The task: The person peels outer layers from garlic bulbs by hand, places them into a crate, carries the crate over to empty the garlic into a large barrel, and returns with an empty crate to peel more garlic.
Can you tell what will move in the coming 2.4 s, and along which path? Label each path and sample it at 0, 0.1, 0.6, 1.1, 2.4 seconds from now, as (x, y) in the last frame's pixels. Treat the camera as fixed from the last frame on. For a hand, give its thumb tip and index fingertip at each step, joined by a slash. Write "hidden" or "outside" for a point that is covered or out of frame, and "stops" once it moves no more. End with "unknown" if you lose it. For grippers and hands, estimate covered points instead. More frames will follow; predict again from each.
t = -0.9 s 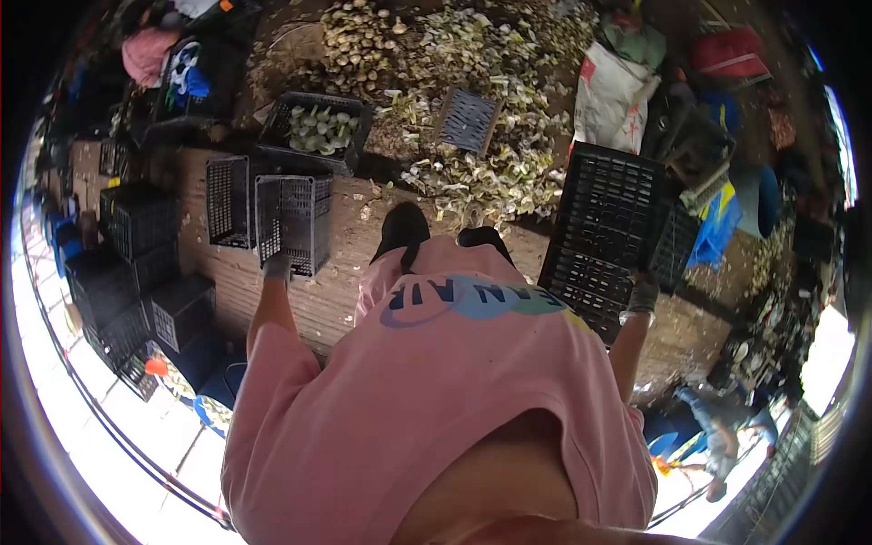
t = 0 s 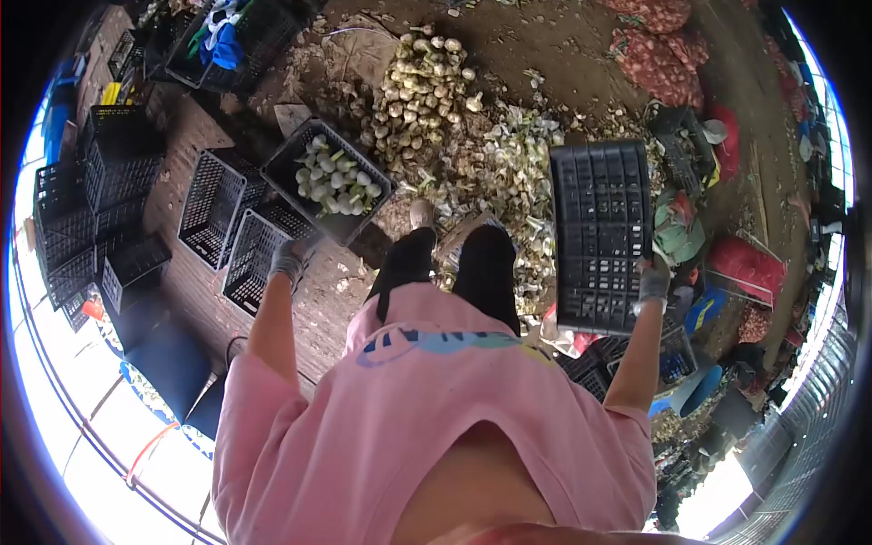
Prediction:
empty black plastic crate: (601, 234) (604, 193) (555, 63) (532, 66) (532, 66)
garlic bulb with stalk: (473, 104) (473, 104) (473, 104) (473, 104) (450, 162)
left hand: (305, 248)/(308, 239) (307, 215)/(312, 206) (372, 165)/(370, 161) (421, 136)/(419, 128) (465, 185)/(446, 160)
right hand: (644, 259)/(645, 253) (646, 206)/(647, 202) (551, 58)/(555, 55) (478, 98)/(480, 98) (463, 162)/(459, 157)

